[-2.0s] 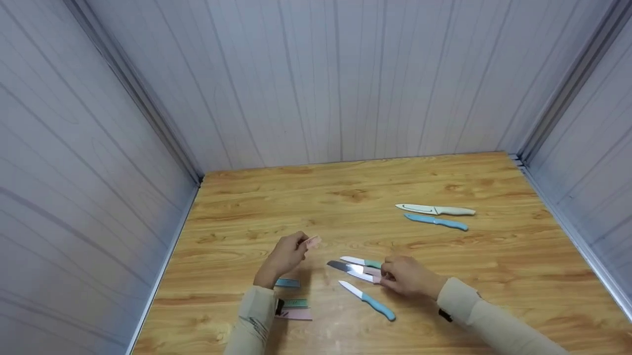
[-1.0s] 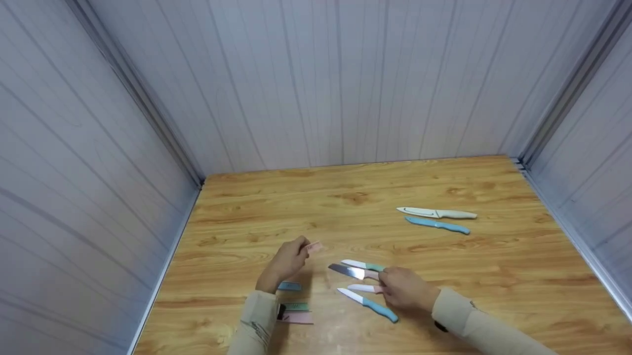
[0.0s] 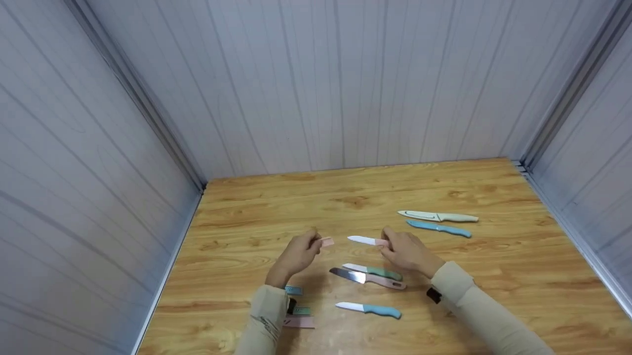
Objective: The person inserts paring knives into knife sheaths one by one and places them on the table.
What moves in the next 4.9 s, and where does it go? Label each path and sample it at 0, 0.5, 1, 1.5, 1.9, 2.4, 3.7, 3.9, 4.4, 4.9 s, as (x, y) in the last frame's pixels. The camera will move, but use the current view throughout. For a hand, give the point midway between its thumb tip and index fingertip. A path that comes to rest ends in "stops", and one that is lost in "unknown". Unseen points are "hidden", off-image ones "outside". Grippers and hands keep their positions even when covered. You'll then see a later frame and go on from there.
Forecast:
pink paring knife with white blade: (376, 242) (370, 237) (366, 238) (365, 241) (363, 244) (362, 246) (360, 247) stops
small pink knife sheath: (323, 243) (331, 241) (332, 242) (333, 247) (335, 248) (335, 250) (337, 251) stops
left hand: (319, 241) (327, 241) (327, 242) (329, 245) (330, 247) (332, 247) (334, 249) stops
right hand: (379, 244) (369, 238) (365, 238) (363, 241) (360, 243) (359, 245) (357, 247) stops

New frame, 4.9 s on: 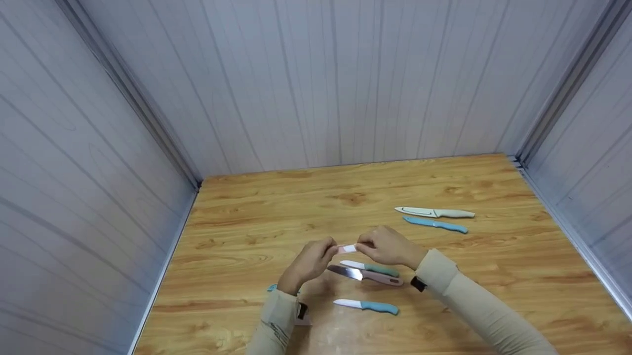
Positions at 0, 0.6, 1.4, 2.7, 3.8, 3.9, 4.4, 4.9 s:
pink paring knife with white blade: (355, 248) (357, 248) (354, 247) (373, 235) (433, 238) (435, 238) stops
small pink knife sheath: (339, 249) (341, 251) (341, 249) (355, 236) (415, 233) (416, 233) (421, 236) (421, 236)
blue knife sheath: (273, 288) (273, 288) (273, 288) (273, 288) (273, 288) (273, 288) (293, 295) (292, 290)
left hand: (336, 248) (336, 249) (338, 248) (309, 251) (287, 285) stops
right hand: (352, 247) (353, 247) (352, 247) (372, 236) (431, 236) (432, 236) stops

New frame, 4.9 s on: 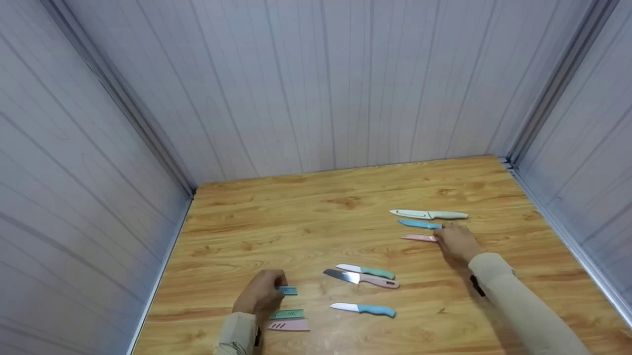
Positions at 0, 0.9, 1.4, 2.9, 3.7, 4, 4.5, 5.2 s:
blue paring knife with white blade: (362, 308) (362, 308) (362, 308) (363, 305) (366, 256) (368, 246) (365, 244) (361, 246)
blue knife sheath: (285, 291) (288, 288) (288, 278) (306, 256) (310, 252) (316, 250) (322, 250) (318, 252)
left hand: (280, 290) (282, 285) (284, 276) (305, 256) (311, 251) (318, 250) (323, 251) (326, 253)
right hand: (430, 237) (434, 236) (423, 236) (366, 303) (371, 258) (371, 249) (360, 245) (356, 246)

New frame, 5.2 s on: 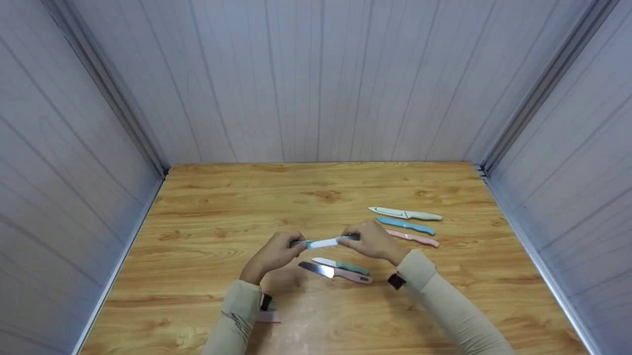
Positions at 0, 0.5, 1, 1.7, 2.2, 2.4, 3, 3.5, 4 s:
blue paring knife with white blade: (340, 241) (339, 242) (336, 242) (334, 242) (331, 243) (330, 243) (327, 243) stops
right hand: (334, 240) (333, 243) (331, 243) (328, 242) (324, 242) (323, 243) (321, 243) stops

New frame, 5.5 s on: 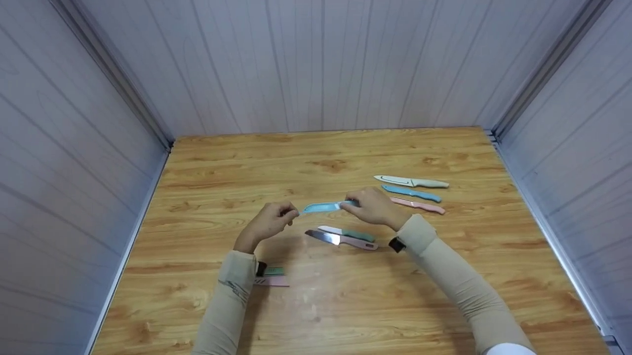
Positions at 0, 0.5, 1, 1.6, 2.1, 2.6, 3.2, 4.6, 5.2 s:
blue paring knife with white blade: (339, 205) (363, 207) (391, 214) (409, 218) stops
blue knife sheath: (319, 208) (345, 207) (374, 213) (391, 216) (396, 214) stops
green knife sheath: (274, 271) (274, 271) (274, 271) (274, 271) (274, 271) (274, 267) (270, 256) (275, 233) (277, 230)
left hand: (295, 213) (279, 231) (271, 255) (269, 262) (268, 263) (269, 266) (267, 257) (273, 236) (277, 233)
right hand: (338, 206) (363, 208) (391, 216) (406, 218) (411, 219) (412, 219) (406, 216) (351, 232) (348, 223)

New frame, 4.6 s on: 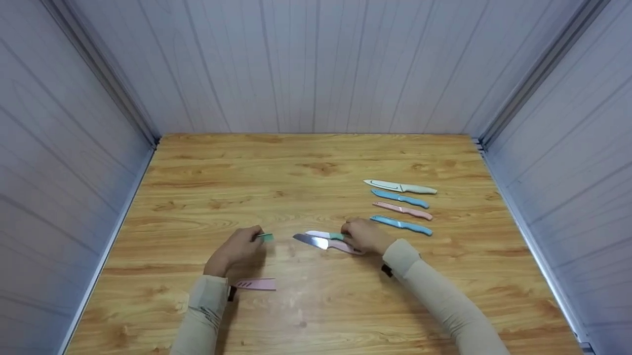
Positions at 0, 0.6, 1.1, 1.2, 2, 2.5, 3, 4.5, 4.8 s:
green paring knife with white blade: (334, 236) (332, 225) (326, 221) (326, 220) (320, 223) (321, 222) (321, 223) stops
green knife sheath: (264, 238) (266, 236) (275, 231) (276, 230) (286, 229) (286, 227) (287, 228) (294, 226) (296, 227)
left hand: (261, 238) (264, 236) (272, 232) (273, 231) (283, 230) (283, 230) (283, 229) (291, 227) (292, 227)
right hand: (339, 236) (337, 227) (329, 220) (326, 220) (320, 226) (320, 222) (321, 224) (316, 224) (314, 225)

